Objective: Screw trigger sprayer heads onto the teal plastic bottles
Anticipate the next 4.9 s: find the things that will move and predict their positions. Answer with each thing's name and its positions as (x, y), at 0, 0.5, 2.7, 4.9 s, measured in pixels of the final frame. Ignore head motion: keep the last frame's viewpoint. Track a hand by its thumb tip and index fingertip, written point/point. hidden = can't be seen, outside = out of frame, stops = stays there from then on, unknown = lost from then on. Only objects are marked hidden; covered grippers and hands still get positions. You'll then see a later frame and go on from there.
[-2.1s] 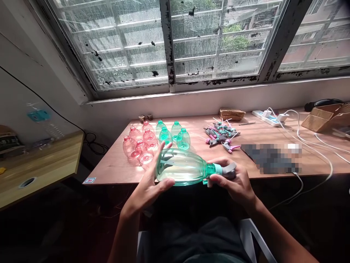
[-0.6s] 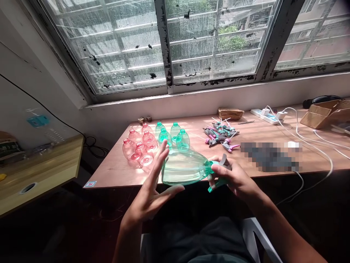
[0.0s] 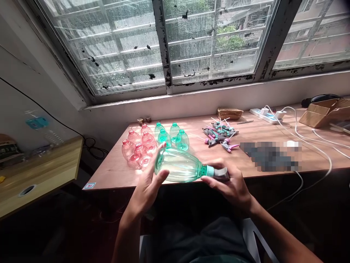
teal spray bottle with grey trigger head: (183, 166) (179, 175) (244, 119) (250, 121)
left hand: (168, 169)/(164, 146) (154, 165)/(164, 148) (191, 172)/(195, 159) unknown
right hand: (203, 178)/(204, 168) (201, 196)/(203, 180) (240, 115)/(252, 119) unknown

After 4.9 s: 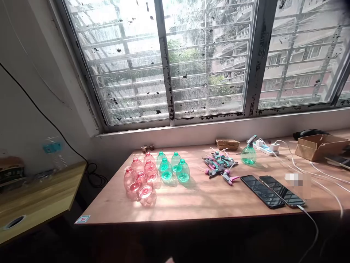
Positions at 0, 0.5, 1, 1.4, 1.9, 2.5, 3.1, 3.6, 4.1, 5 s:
teal plastic bottle: (183, 172) (183, 172) (183, 172) (189, 174) (185, 192) (188, 194) (184, 192) (185, 192) (190, 195) (189, 191)
grey and teal trigger sprayer head: hidden hidden hidden hidden (237, 179) (236, 181) (215, 186) (211, 187) (216, 189) (215, 188)

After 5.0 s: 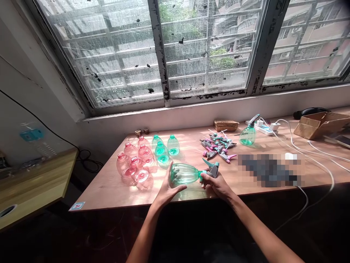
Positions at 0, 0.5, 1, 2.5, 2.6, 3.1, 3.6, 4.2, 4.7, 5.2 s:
left hand: (185, 184)/(173, 161) (183, 183)/(172, 161) (184, 183)/(173, 161) (183, 180)/(173, 162) (180, 177)/(174, 163) (182, 178)/(173, 162) (183, 179)/(173, 161) (183, 182)/(174, 162) (179, 176)/(174, 162) (183, 180)/(174, 162)

